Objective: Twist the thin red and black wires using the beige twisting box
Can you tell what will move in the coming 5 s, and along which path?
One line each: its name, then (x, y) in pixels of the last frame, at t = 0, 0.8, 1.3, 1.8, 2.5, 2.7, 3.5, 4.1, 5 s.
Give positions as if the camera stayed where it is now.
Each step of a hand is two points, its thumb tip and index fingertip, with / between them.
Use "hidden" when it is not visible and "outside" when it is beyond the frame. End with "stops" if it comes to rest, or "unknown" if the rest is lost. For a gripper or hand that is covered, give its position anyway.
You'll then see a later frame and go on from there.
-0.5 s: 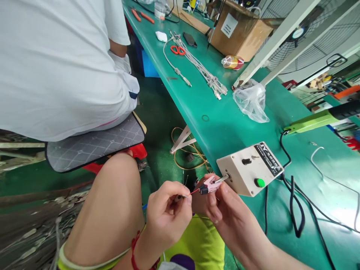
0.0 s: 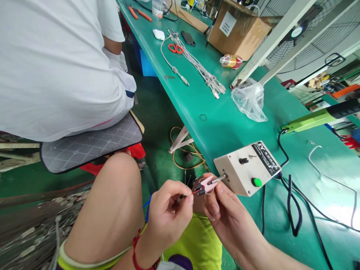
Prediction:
cable with thin colored wire ends: (184, 196) (183, 197) (183, 196) (178, 199) (190, 217) (193, 216) (196, 214) (196, 212) (183, 192)
left hand: (188, 194)/(190, 199) (185, 194)/(188, 199) (185, 194)/(189, 199) (181, 195)/(183, 202) (195, 228)/(194, 224) (183, 239)/(195, 223) (201, 222)/(198, 229) (201, 225)/(200, 226) (188, 192)/(187, 196)
right hand: (218, 180)/(202, 178) (220, 180)/(204, 182) (226, 221)/(240, 248) (250, 202)/(263, 233) (200, 212)/(196, 219) (200, 210)/(197, 216) (200, 204)/(197, 211) (200, 204)/(196, 209) (217, 178)/(199, 181)

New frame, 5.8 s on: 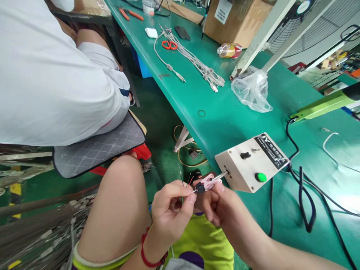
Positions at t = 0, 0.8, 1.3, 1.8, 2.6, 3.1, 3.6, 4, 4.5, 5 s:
cable with thin colored wire ends: (187, 191) (179, 194) (189, 211) (198, 209) (183, 188) (183, 187) (187, 185) (182, 189) (177, 193) (190, 211)
left hand: (191, 193)/(191, 196) (183, 196)/(182, 202) (191, 213)/(192, 219) (200, 233)/(205, 233) (188, 191)/(189, 194) (188, 191)/(190, 192) (189, 192)/(192, 193) (183, 193)/(187, 195) (180, 200)/(180, 200) (193, 221)/(197, 221)

